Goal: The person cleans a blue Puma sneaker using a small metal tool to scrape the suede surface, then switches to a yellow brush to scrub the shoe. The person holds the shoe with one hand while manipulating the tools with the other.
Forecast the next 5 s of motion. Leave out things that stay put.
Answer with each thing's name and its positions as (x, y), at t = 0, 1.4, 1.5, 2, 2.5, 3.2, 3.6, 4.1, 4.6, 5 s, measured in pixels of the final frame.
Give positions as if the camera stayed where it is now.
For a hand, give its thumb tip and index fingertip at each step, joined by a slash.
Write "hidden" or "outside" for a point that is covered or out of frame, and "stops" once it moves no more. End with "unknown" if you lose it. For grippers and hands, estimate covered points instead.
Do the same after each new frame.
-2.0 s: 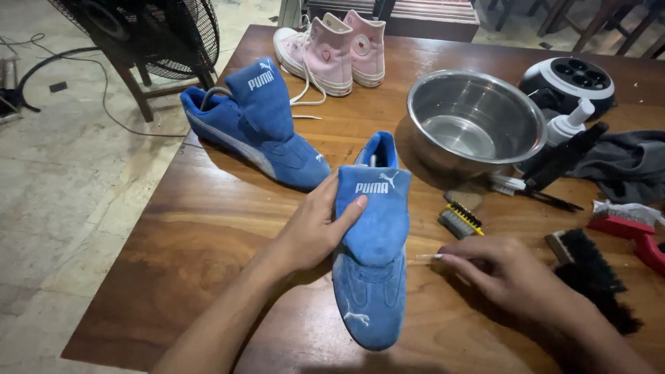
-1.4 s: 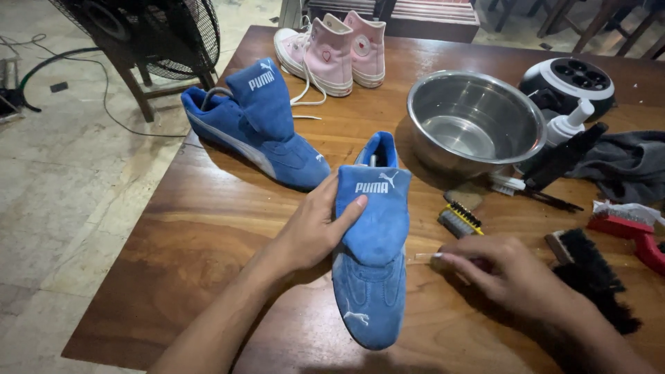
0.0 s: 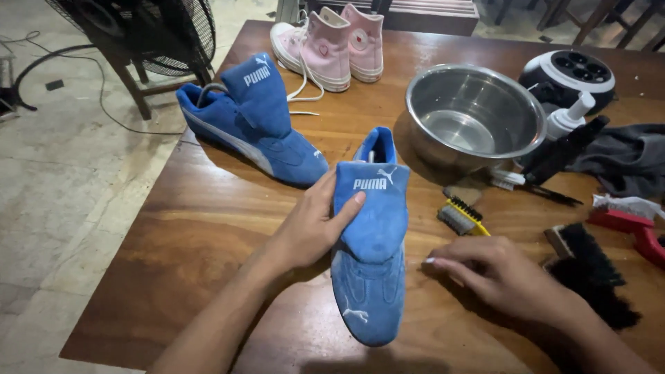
small thin metal scraping tool: (428, 261) (421, 277) (431, 262) (426, 270) (428, 270) (431, 262) (434, 256) (434, 259) (420, 279) (425, 267)
right hand: (435, 267)/(426, 268) (433, 282)/(420, 285) (439, 269)/(429, 271) (436, 277)/(426, 281) (436, 277)/(424, 282) (437, 268)/(429, 274) (445, 262)/(439, 268) (441, 264)/(431, 269) (429, 285)/(415, 286) (433, 276)/(427, 278)

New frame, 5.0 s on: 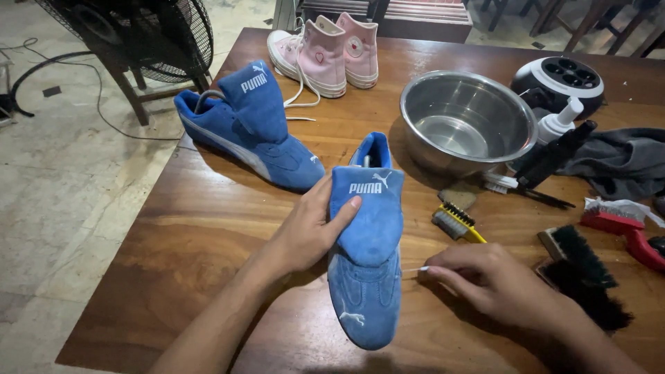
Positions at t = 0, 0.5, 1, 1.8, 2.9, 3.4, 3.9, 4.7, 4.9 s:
small thin metal scraping tool: (420, 269) (414, 281) (425, 271) (423, 272) (417, 284) (426, 257) (417, 280) (417, 282) (425, 266)
right hand: (427, 277)/(422, 280) (423, 286)/(412, 290) (430, 279)/(424, 282) (428, 279)/(421, 285) (426, 291)/(417, 291) (438, 263)/(430, 265) (423, 285)/(415, 287) (425, 289)/(415, 290) (430, 273)/(424, 275)

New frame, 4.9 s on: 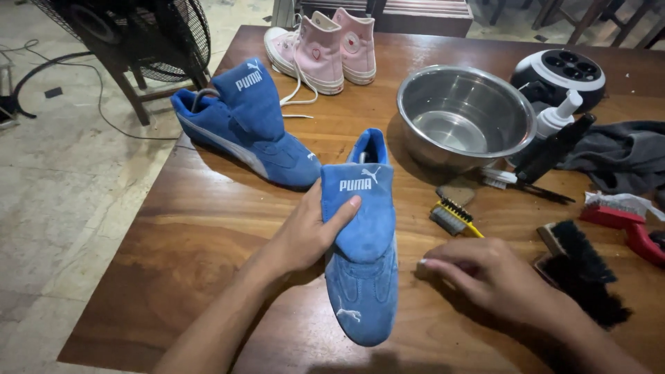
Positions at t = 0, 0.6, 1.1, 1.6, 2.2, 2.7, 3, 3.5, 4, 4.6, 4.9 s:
small thin metal scraping tool: (421, 262) (419, 277) (425, 253) (407, 294) (408, 286) (433, 239) (425, 250) (413, 273) (408, 286) (411, 286) (415, 283)
right hand: (426, 269)/(420, 271) (430, 283)/(417, 282) (435, 261)/(427, 260) (412, 298)/(407, 300) (416, 291)/(406, 294) (441, 243)/(436, 254) (434, 256)/(429, 260) (419, 279)/(409, 283) (415, 292)/(405, 292) (417, 293)/(414, 296) (421, 290)/(415, 292)

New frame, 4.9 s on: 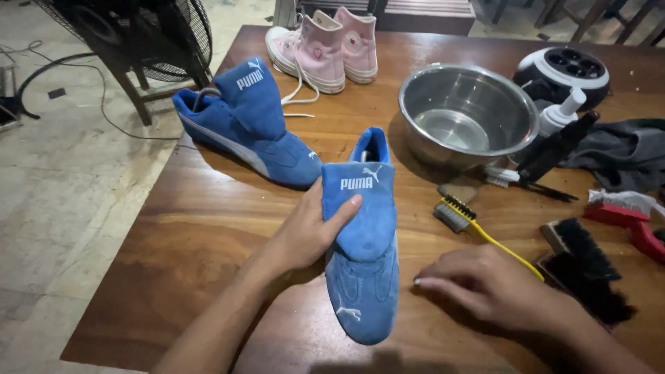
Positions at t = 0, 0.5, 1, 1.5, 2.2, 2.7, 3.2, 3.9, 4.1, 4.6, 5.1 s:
right hand: (423, 289)/(416, 290) (421, 289)/(416, 293) (419, 290)/(424, 302) (422, 289)/(420, 295) (423, 286)/(432, 300) (424, 283)/(423, 294) (422, 287)/(420, 294) (421, 293)/(440, 308) (420, 292)/(435, 309) (423, 286)/(438, 303) (423, 290)/(413, 297)

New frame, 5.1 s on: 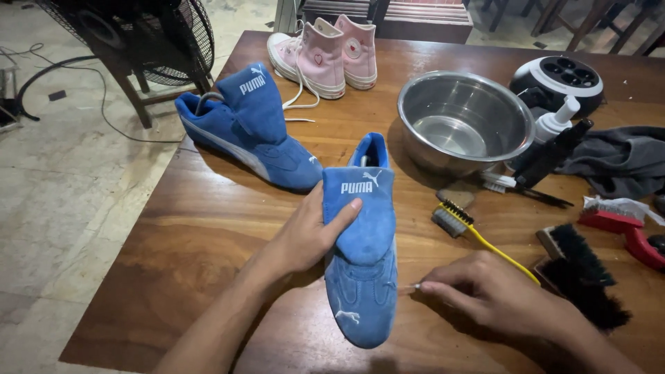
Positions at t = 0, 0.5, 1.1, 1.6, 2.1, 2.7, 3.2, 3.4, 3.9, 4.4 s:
small thin metal scraping tool: (415, 286) (415, 286) (414, 297) (409, 288) (408, 285) (407, 299) (408, 294) (410, 278) stops
right hand: (421, 293)/(412, 301) (421, 292)/(414, 298) (416, 299)/(457, 314) (411, 293)/(429, 312) (412, 290)/(419, 307) (411, 300)/(442, 321) (409, 295)/(442, 316) (418, 283)/(418, 295) (416, 283)/(416, 299) (417, 290)/(428, 304)

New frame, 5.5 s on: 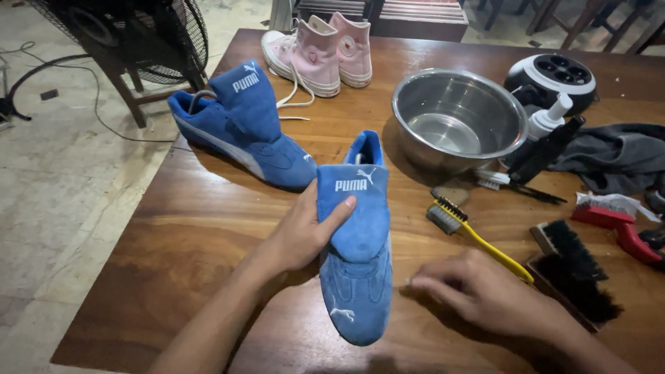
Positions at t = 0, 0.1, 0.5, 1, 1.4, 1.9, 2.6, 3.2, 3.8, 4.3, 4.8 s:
small thin metal scraping tool: (405, 283) (403, 283) (404, 294) (402, 296) (403, 280) (404, 293) (405, 288) (403, 297) (409, 294) (433, 228) (428, 241)
yellow-handled suede brush: (472, 234) (472, 234) (472, 234) (472, 234) (472, 234) (472, 234) (472, 234) (472, 234) (472, 234) (472, 234) (463, 223)
right hand: (410, 288)/(409, 298) (406, 287)/(416, 307) (407, 297)/(430, 317) (407, 299)/(409, 315) (408, 284)/(404, 296) (406, 295)/(434, 315) (407, 293)/(428, 313) (408, 299)/(425, 321) (409, 297)/(445, 315) (446, 244)/(428, 222) (462, 235)/(461, 211)

